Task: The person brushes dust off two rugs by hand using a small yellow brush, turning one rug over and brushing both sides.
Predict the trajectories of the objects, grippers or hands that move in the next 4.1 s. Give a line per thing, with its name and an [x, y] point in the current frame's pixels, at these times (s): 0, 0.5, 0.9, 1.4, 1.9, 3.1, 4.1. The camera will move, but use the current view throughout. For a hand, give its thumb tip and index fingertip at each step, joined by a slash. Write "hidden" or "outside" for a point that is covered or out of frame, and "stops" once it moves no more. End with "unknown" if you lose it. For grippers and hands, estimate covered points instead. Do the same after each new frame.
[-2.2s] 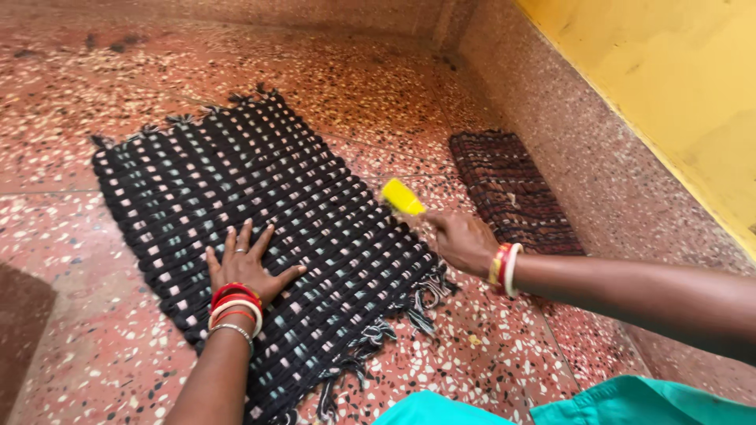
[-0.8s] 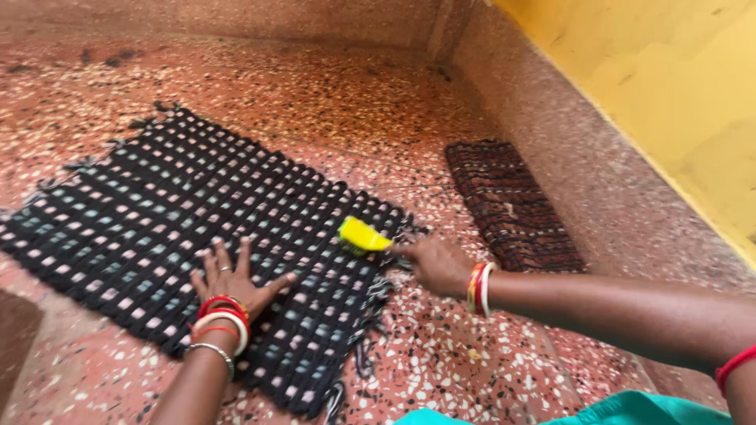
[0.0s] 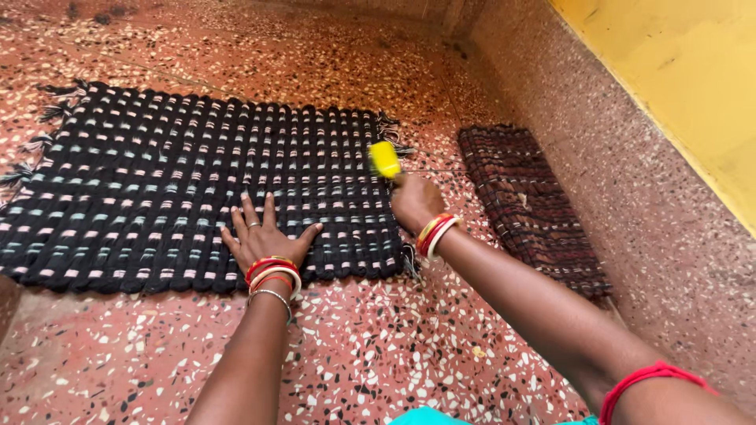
yellow hand brush: [389, 168] [392, 188] [364, 189] [373, 247] [433, 207] [356, 164] [320, 158]
black checked woven rug: [219, 189] [229, 204] [229, 204] [229, 204] [229, 204] [251, 172] [295, 181]
left hand: [321, 227]/[266, 193] [327, 247]/[277, 202] [325, 275]/[288, 215] [317, 330]/[287, 253] [348, 270]/[297, 216] [284, 220]/[239, 203] [319, 254]/[264, 238]
right hand: [403, 191]/[394, 179] [404, 219]/[387, 205] [424, 217]/[383, 205] [408, 279]/[389, 261] [447, 239]/[434, 221] [376, 186]/[365, 170] [336, 182]/[328, 171]

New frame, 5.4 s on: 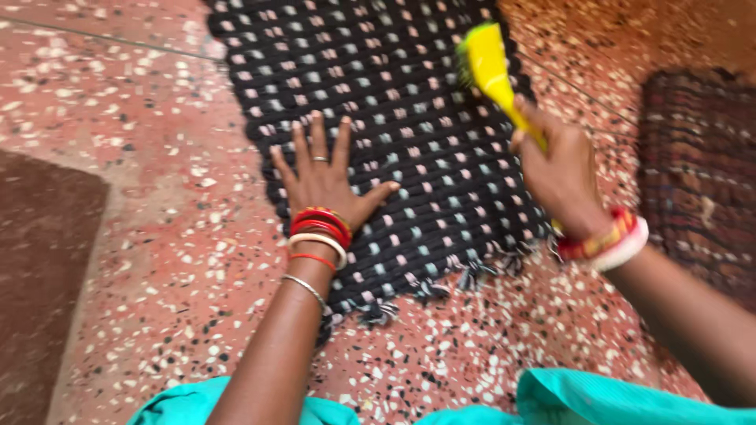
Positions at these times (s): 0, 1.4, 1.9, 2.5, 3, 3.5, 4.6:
yellow hand brush: [504, 97] [400, 89] [432, 69] [433, 29] outside [401, 10] [480, 24]
black checked woven rug: [372, 106] [382, 64] stops
left hand: [397, 186]/[342, 117] [395, 172]/[354, 114] [395, 180]/[354, 119] [397, 181]/[356, 123] [400, 177]/[357, 116] [400, 182]/[358, 121] [398, 174]/[363, 119]
right hand: [524, 139]/[520, 106] [433, 131]/[410, 112] [461, 112]/[444, 93] [452, 81]/[437, 48] [545, 27]/outside [446, 51]/[418, 26] [491, 80]/[482, 39]

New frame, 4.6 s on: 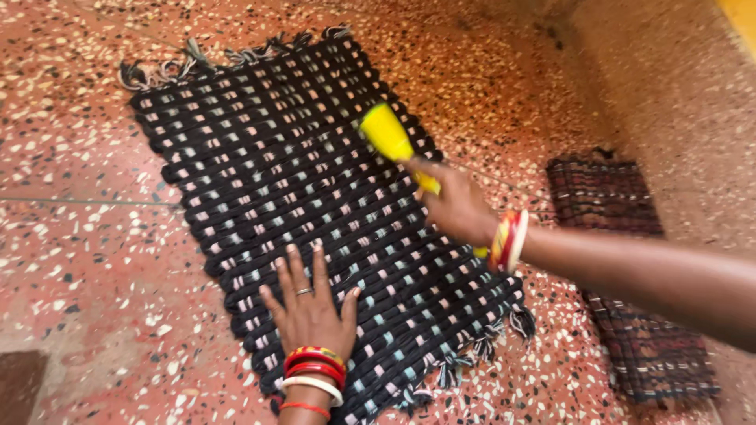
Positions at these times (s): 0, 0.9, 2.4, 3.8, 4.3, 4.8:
yellow hand brush: [402, 151] [422, 239] [426, 277] [527, 232] [528, 254] [516, 288]
left hand: [356, 289]/[313, 245] [361, 294]/[317, 248] [380, 303]/[327, 248] [377, 312]/[335, 253] stops
right hand: [421, 194]/[406, 162] [423, 255]/[421, 205] [465, 301]/[434, 274] [547, 262]/[529, 238] [552, 286]/[530, 257] [555, 330]/[525, 290]

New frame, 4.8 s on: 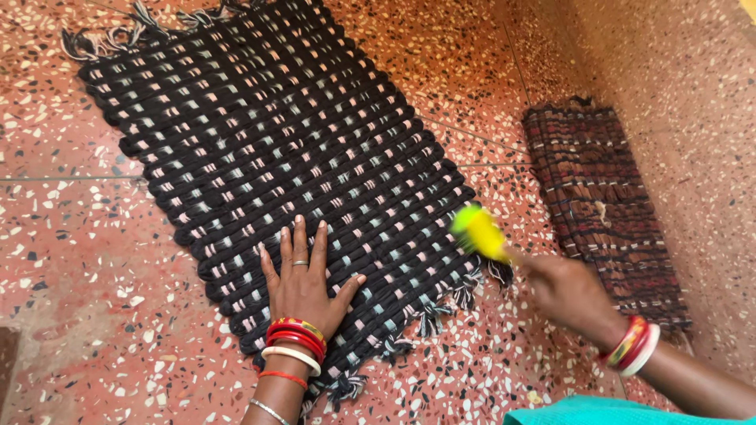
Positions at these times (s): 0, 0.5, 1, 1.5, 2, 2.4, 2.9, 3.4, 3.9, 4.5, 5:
yellow hand brush: [494, 244] [470, 255] [441, 233] [454, 207] [424, 171] [469, 189] [455, 175] [504, 142] [466, 128] [500, 168] [500, 194]
black checked woven rug: [293, 171] [293, 171] [293, 171] [293, 173] [280, 173] [285, 185] [274, 182] stops
left hand: [361, 277]/[317, 220] [362, 277]/[321, 218] [405, 332]/[370, 237] [344, 265]/[290, 215] [352, 276]/[298, 232] [366, 326]/[343, 225] [378, 297]/[333, 225] [368, 311]/[356, 232] [379, 296]/[355, 229] stops
right hand: [531, 282]/[502, 246] [520, 286]/[485, 258] [477, 258]/[452, 241] [482, 228]/[460, 209] [452, 193]/[430, 175] [494, 223]/[475, 189] [484, 197]/[462, 178] [516, 163]/[509, 145] [472, 158]/[463, 136] [510, 197]/[495, 177] [527, 223]/[510, 197]

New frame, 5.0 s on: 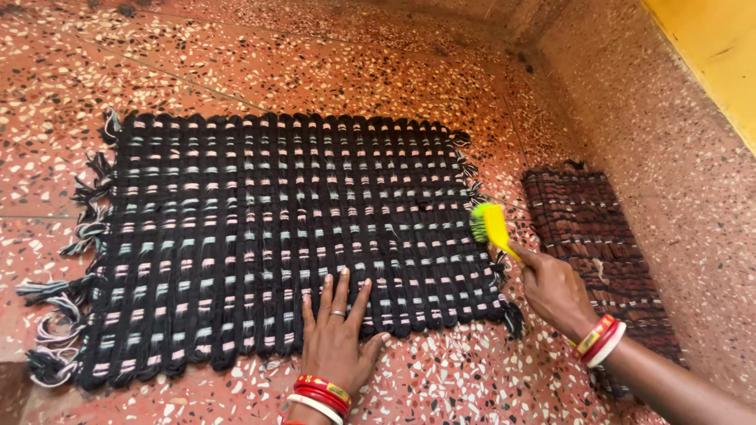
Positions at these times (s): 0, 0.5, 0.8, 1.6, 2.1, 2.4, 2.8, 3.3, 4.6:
yellow hand brush: [502, 240] [522, 249] [462, 308] [519, 281] [491, 292] [470, 305] [485, 318] [462, 279] [491, 319]
black checked woven rug: [293, 234] [293, 234] [293, 234] [299, 242] [310, 300] [345, 318] [338, 312] [332, 296] [364, 314]
left hand: [385, 337]/[368, 276] [381, 337]/[363, 279] [380, 335]/[363, 279] [310, 330]/[257, 283] [375, 394]/[323, 338] [382, 424]/[361, 330] [361, 419]/[332, 320] [403, 419]/[366, 318] [379, 400]/[336, 321]
right hand: [529, 268]/[511, 242] [549, 280]/[527, 254] [516, 338]/[481, 308] [555, 330]/[531, 297] [520, 331]/[493, 297] [513, 345]/[486, 321] [531, 351]/[508, 326] [492, 313]/[467, 288] [516, 369]/[489, 334]

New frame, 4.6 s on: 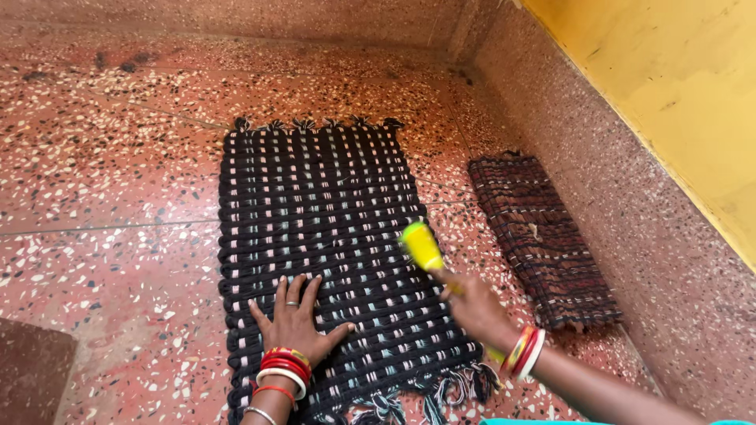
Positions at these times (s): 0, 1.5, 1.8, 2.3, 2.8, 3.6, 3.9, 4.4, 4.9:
yellow hand brush: [433, 263] [469, 263] [436, 309] [431, 313] [413, 301] [468, 259] [419, 278] [434, 247] [421, 221]
black checked woven rug: [331, 254] [314, 266] stops
left hand: [351, 329]/[315, 275] [337, 296]/[297, 261] [337, 296]/[297, 262] [336, 298]/[297, 264] [344, 310]/[304, 274] [361, 351]/[321, 311] [333, 320]/[300, 304] [319, 251]/[286, 221] [311, 212]/[280, 184]
right hand: [455, 297]/[434, 276] [493, 295]/[480, 272] [477, 336]/[451, 313] [469, 335]/[446, 321] [452, 322]/[426, 302] [475, 297]/[463, 274] [436, 305]/[414, 294] [453, 274]/[437, 262] [439, 247]/[416, 239]

